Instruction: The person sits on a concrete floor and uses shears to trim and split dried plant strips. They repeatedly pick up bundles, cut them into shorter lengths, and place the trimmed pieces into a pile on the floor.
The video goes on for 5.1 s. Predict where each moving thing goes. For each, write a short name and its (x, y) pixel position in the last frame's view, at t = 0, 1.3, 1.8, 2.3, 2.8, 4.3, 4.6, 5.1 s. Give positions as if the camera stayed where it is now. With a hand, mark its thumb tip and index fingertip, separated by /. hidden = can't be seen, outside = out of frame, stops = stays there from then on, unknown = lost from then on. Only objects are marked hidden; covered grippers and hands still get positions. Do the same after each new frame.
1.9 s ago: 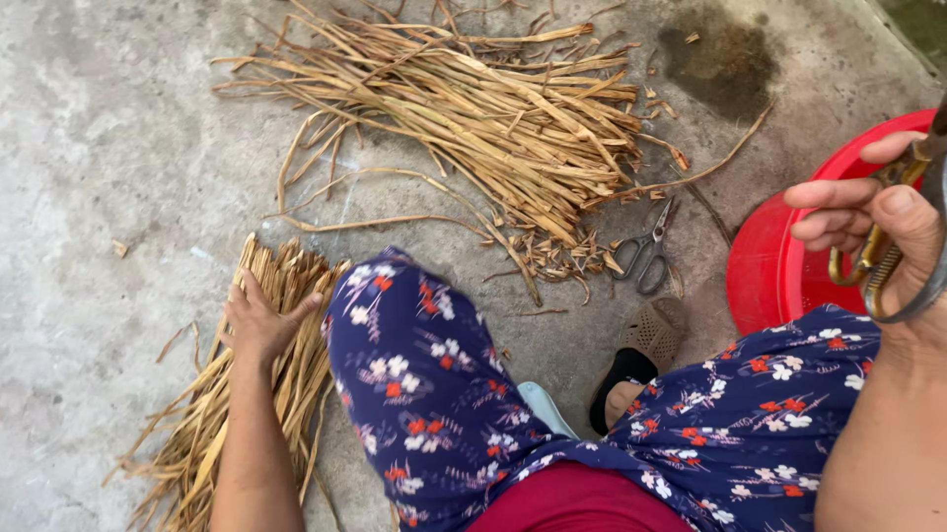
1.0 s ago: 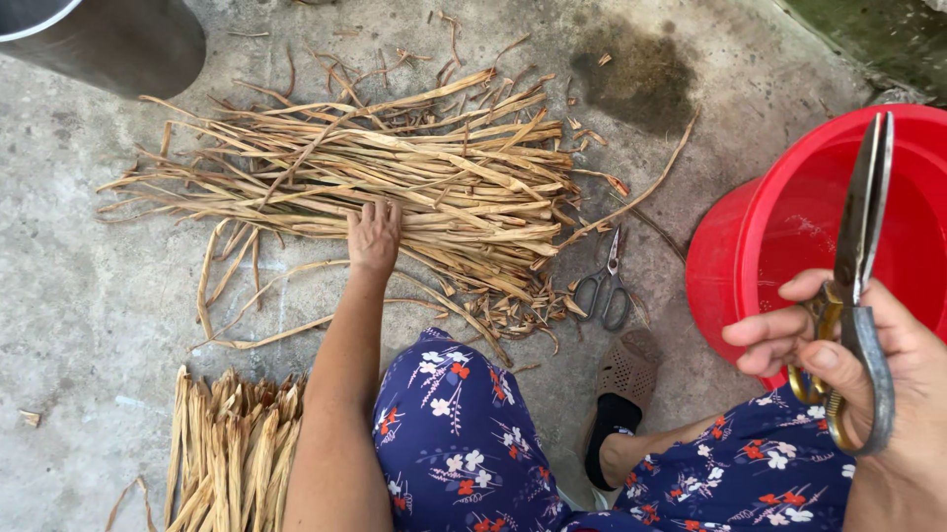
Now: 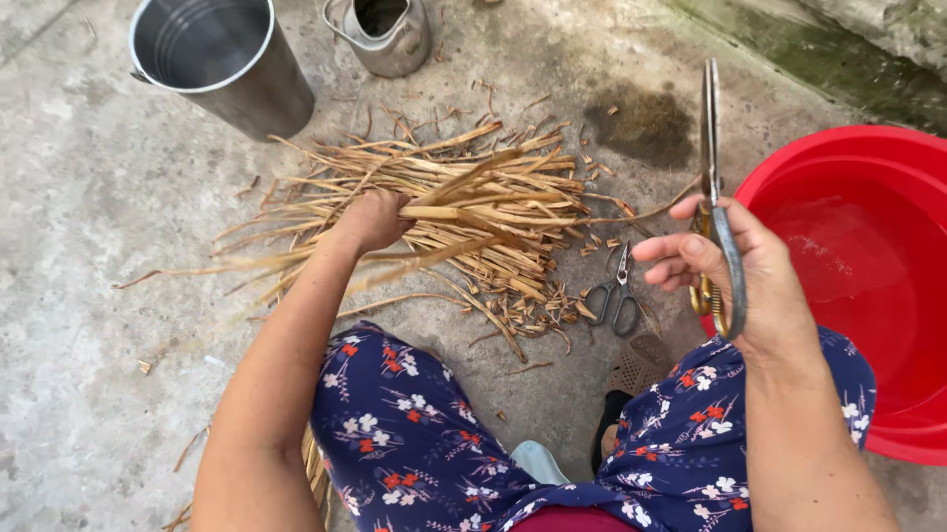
large metal shears: (712, 211) (540, 290) (626, 273) (617, 278) (671, 234) (588, 280) (575, 282) (575, 276)
handful of dried plant strips: (377, 225) (514, 301) (487, 312) (485, 319) (514, 327) (524, 317) stops
left hand: (423, 223)/(417, 207) (525, 251)/(533, 221) (504, 261)/(519, 252) (520, 280)/(520, 287) (552, 303)/(560, 288) (542, 275)/(538, 264) stops
right hand: (689, 236)/(681, 213) (510, 331)/(532, 265) (610, 324)/(623, 238) (612, 338)/(612, 260) (613, 284)/(645, 219) (555, 318)/(579, 255) (540, 317)/(570, 257) (546, 308)/(561, 266)

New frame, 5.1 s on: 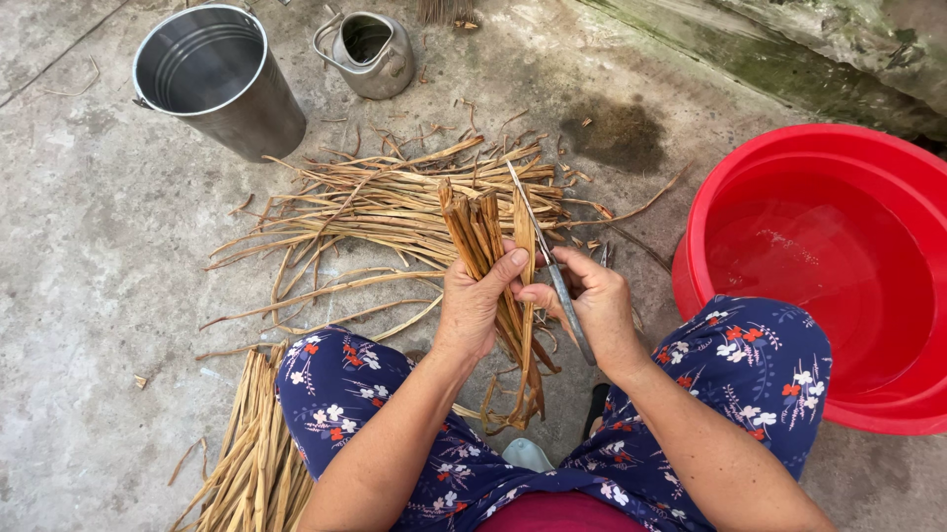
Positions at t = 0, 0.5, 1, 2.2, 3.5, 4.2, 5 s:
large metal shears: (550, 262) (549, 264) (583, 244) (603, 221) (549, 274) (542, 272) (593, 238)
handful of dried plant strips: (503, 300) (500, 302) (507, 307) (521, 316) (503, 306) (506, 307) (513, 311)
left hand: (519, 256)/(516, 249) (515, 261)/(511, 253) (521, 263)/(521, 253) (541, 279)/(543, 260) (509, 258)/(511, 242) (512, 262)/(515, 250) (525, 264)/(537, 254)
right hand: (524, 292)/(538, 254) (521, 302)/(538, 259) (539, 275)/(554, 240) (554, 254)/(579, 212) (523, 306)/(534, 259) (515, 310)/(531, 267) (547, 266)/(565, 228)

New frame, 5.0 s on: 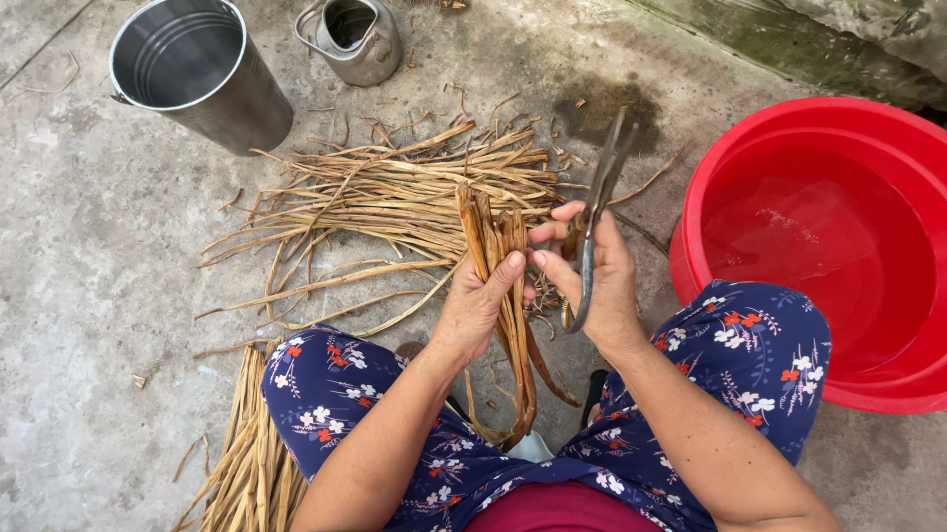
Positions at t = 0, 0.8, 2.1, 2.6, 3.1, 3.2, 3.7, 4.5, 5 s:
large metal shears: (586, 226) (574, 233) (596, 210) (533, 265) (527, 263) (528, 263) (551, 252) (536, 260) (540, 255)
left hand: (517, 255)/(529, 244) (531, 305)/(544, 243) (529, 273)/(527, 258) (498, 250)/(496, 240) (502, 250)/(498, 248) (502, 250)/(497, 248) (500, 249)/(500, 240) (491, 248)/(507, 212) (512, 253)/(524, 232)
right hand: (540, 256)/(557, 217) (529, 272)/(542, 223) (545, 242)/(562, 201) (504, 298)/(526, 239) (495, 300)/(525, 246) (497, 298)/(524, 247) (511, 281)/(529, 246) (509, 285)/(526, 240) (516, 274)/(528, 235)

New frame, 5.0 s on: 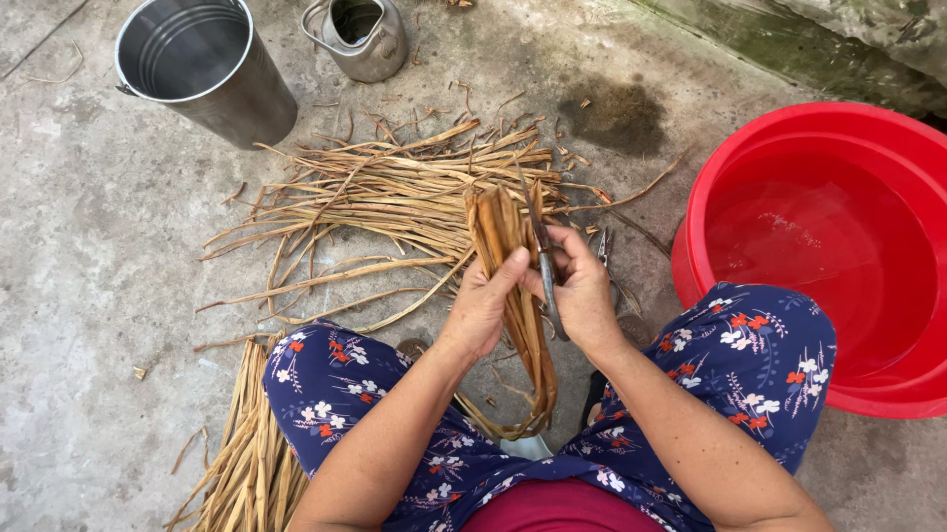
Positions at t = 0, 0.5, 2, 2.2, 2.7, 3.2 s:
large metal shears: (543, 254) (560, 235) (537, 261) (537, 263) (543, 265) (563, 245)
left hand: (515, 252)/(527, 231) (546, 269)/(543, 238) (511, 253)/(511, 240) (508, 252)/(508, 238) (511, 253)/(511, 242) (519, 251)/(525, 233)
right hand: (519, 273)/(531, 234) (527, 257)/(552, 215) (508, 293)/(538, 247) (506, 291)/(531, 248) (514, 284)/(528, 260) (523, 270)/(539, 236)

